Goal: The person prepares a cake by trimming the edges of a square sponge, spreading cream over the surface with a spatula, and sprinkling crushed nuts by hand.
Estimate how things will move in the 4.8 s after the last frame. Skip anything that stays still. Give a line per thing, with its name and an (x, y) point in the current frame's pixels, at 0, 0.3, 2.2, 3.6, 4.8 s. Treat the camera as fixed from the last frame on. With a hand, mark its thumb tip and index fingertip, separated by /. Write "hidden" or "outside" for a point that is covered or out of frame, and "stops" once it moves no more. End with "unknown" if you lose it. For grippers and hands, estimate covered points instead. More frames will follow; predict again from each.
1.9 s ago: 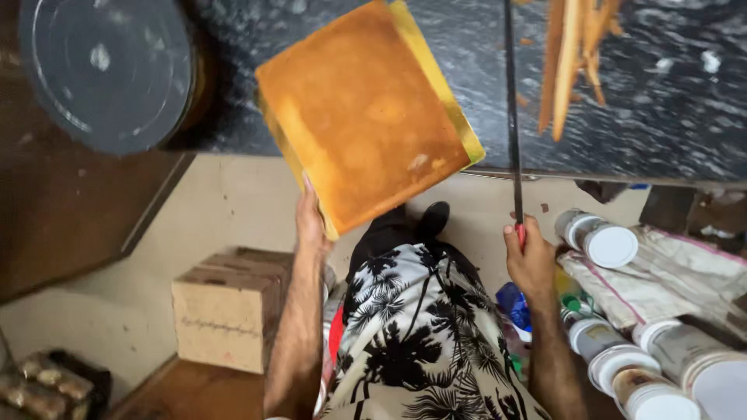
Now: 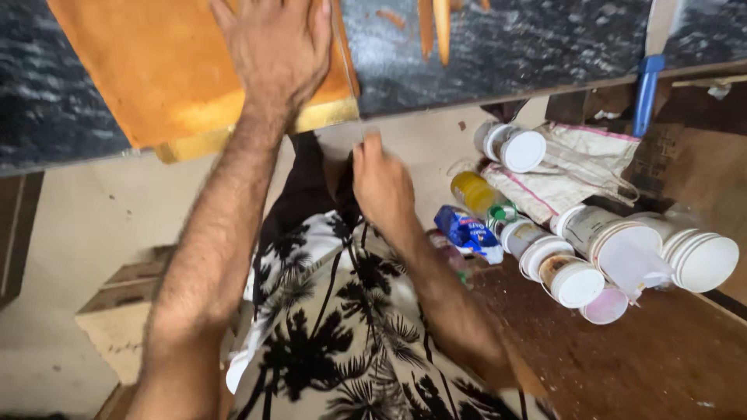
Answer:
square sponge cake on gold board: (204, 47) (204, 47) (204, 47) (180, 4) outside
long knife with red handle: (349, 70) (349, 62) (396, 76) outside outside
right hand: (354, 142)/(368, 135) (354, 144)/(364, 136) (389, 148)/(403, 133) outside outside

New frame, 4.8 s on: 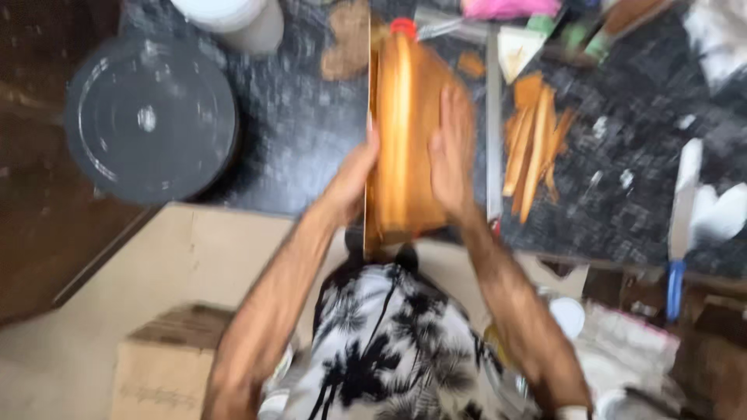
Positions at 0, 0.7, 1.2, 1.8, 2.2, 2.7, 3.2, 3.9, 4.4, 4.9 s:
square sponge cake on gold board: (411, 134) (362, 169) (391, 172) (377, 165) (377, 163) (362, 161) (161, 174) (213, 162) stops
brown cloth rag: (347, 41) (347, 41) (347, 41) (347, 41) (347, 41) (347, 41) (348, 61) (326, 189) (365, 216) (313, 180)
left hand: (374, 126)/(409, 139) (311, 239)/(351, 213) (317, 235)/(322, 215) (372, 188)/(335, 145) (311, 198)/(302, 208) (309, 199)/(324, 186) (141, 236)/(153, 219) (355, 180)/(374, 174) (355, 236)/(345, 186) (341, 192)/(313, 162)
right hand: (431, 139)/(447, 98) (469, 176)/(496, 130) (458, 173)/(480, 140) (435, 184)/(465, 148) (362, 195)/(382, 153) (347, 222)/(362, 162) (344, 87)/(347, 49) (348, 175)/(348, 173) (387, 207)/(360, 195) (431, 247)/(457, 229)

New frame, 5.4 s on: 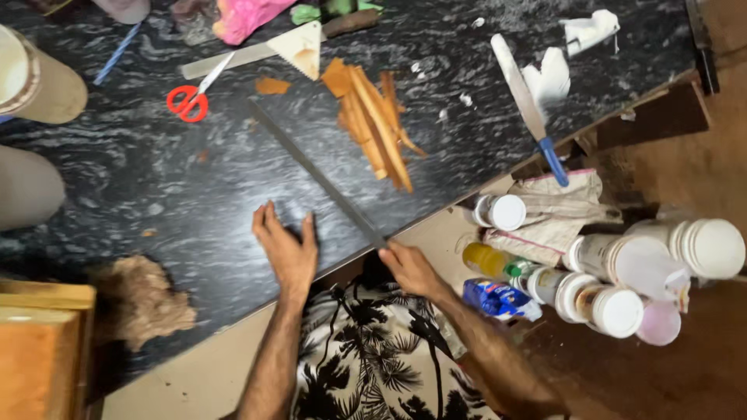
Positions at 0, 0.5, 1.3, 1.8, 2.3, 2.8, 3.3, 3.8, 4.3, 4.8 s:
long knife with red handle: (327, 189) (491, 118) (399, 149) (355, 108) (351, 142) (286, 195) (316, 199) (226, 249) (251, 212) (396, 160)
brown cloth rag: (140, 301) (140, 301) (152, 273) (150, 243) (187, 144) stops
pile of sponge trimmings: (373, 123) (368, 122) (297, 181) (297, 181) (297, 181) (310, 184) (272, 200) (224, 221) (275, 313) (254, 367)
dark baking tray of cake scraps: hidden hidden hidden hidden hidden hidden hidden (243, 332) (266, 318) (258, 369)
left hand: (308, 214)/(269, 198) (364, 138)/(337, 117) (178, 267)/(144, 266) (171, 241)/(145, 249) (184, 259)/(174, 260) (206, 365)/(205, 361) (192, 322)/(194, 324) (288, 364)/(289, 361) (307, 365)/(305, 359) (304, 393)/(293, 380)
right hand: (383, 250)/(389, 250) (514, 175)/(518, 159) (443, 167)/(434, 157) (392, 119)/(381, 112) (379, 141)/(367, 137) (362, 240)/(355, 224) (387, 232)/(380, 220) (276, 230)/(262, 230) (312, 203)/(302, 200) (435, 186)/(426, 176)

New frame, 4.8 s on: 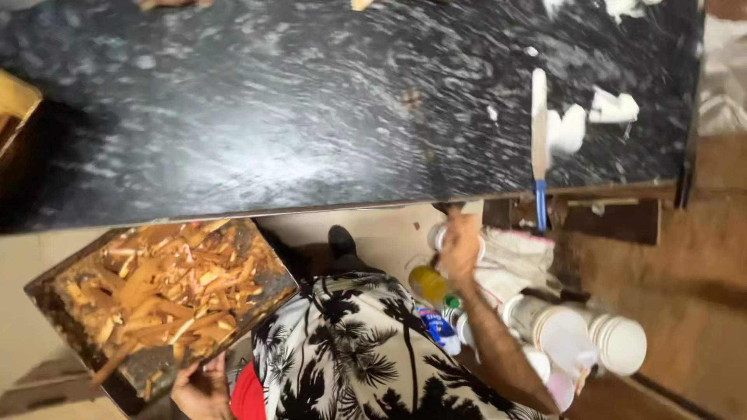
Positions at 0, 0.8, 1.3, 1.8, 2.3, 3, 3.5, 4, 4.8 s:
square sponge cake on gold board: (14, 111) (14, 111) (14, 111) (14, 111) (14, 111) (14, 111) (14, 111) (14, 111) outside
long knife with red handle: (434, 175) (302, 270) (358, 190) (289, 88) (289, 88) (289, 88) (303, 65) (302, 26) (302, 26)
brown cloth rag: (237, 27) (237, 27) (237, 27) outside (133, 247) (380, 193) (499, 75) (379, 85) (321, 57)
pile of sponge trimmings: (158, 301) (178, 258) hidden hidden hidden hidden hidden hidden hidden
dark baking tray of cake scraps: (161, 306) (188, 256) (149, 240) hidden hidden hidden hidden hidden hidden
left hand: (194, 358)/(190, 338) (175, 322)/(179, 312) (119, 231)/(132, 226) (190, 306)/(187, 290) (167, 248)/(178, 228) (244, 200)/(293, 195) (240, 70)/(284, 80) (108, 220)/(85, 199) (31, 318)/outside
right hand: (450, 223)/(448, 209) (379, 276)/(345, 266) (436, 236)/(405, 206) (181, 30)/outside (144, 241)/(140, 225) (368, 187)/(401, 171) (502, 86)/(520, 71) (356, 96)/(389, 73) (312, 65)/(303, 49)

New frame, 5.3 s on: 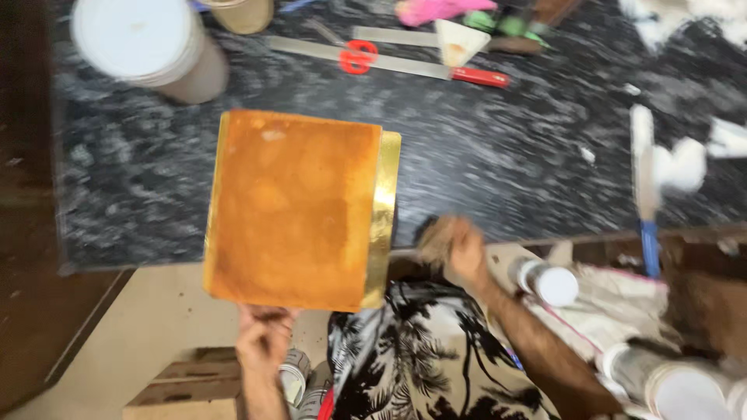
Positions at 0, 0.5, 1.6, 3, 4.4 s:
square sponge cake on gold board: (298, 210) (344, 183) (368, 157) (329, 147) (329, 147)
spatula with blue handle: (645, 189) (649, 184) outside (693, 198) outside
brown cloth rag: (438, 241) (477, 193) (477, 193) (458, 199) hidden
left hand: (266, 325)/(250, 282) (310, 256)/(316, 215) (375, 283)/(372, 230) (492, 212)/(476, 181) (430, 208)/(415, 187)
right hand: (447, 221)/(439, 239) (634, 230)/(650, 205) outside (664, 259)/(673, 236) (726, 215)/outside

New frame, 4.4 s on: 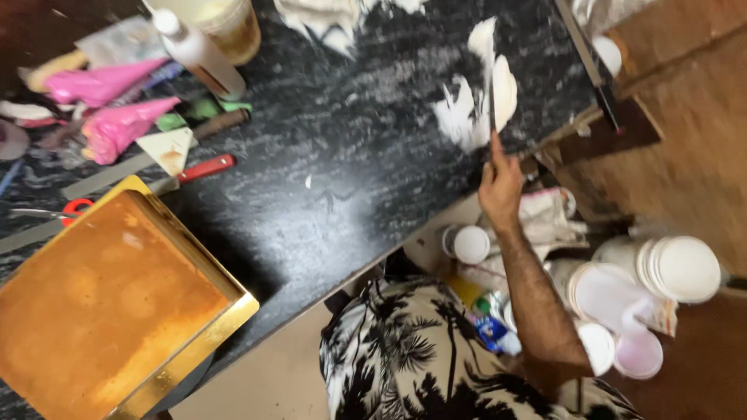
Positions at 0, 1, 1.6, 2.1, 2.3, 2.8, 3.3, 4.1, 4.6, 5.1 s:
square sponge cake on gold board: (107, 306) (128, 307) (128, 265) (194, 224) (138, 253) (125, 283) (156, 225) (132, 245) (112, 276) (142, 270)
spatula with blue handle: (491, 105) (471, 159) (413, 181) (439, 169) (436, 158) (416, 214) (167, 257) (195, 189) (186, 265) (220, 223)
round dark grey turntable: (187, 383) (223, 361) (225, 329) (270, 279) (252, 287) (232, 301) (218, 295) (202, 302) hidden hidden
left hand: (230, 312)/(209, 301) (224, 306)/(201, 301) (47, 416)/(68, 365) (157, 330)/(167, 313) (137, 351)/(133, 338) (130, 372)/(130, 355) (147, 330)/(166, 312) (89, 399)/(130, 322) (21, 416)/(77, 328) outside/(104, 359)
right hand: (482, 171)/(488, 137) (488, 197)/(470, 175) (433, 211)/(436, 186) (437, 204)/(432, 180) (460, 195)/(457, 167) (440, 241)/(435, 213) (231, 274)/(201, 255) (268, 233)/(242, 222) (250, 283)/(216, 271) (280, 252)/(251, 234)

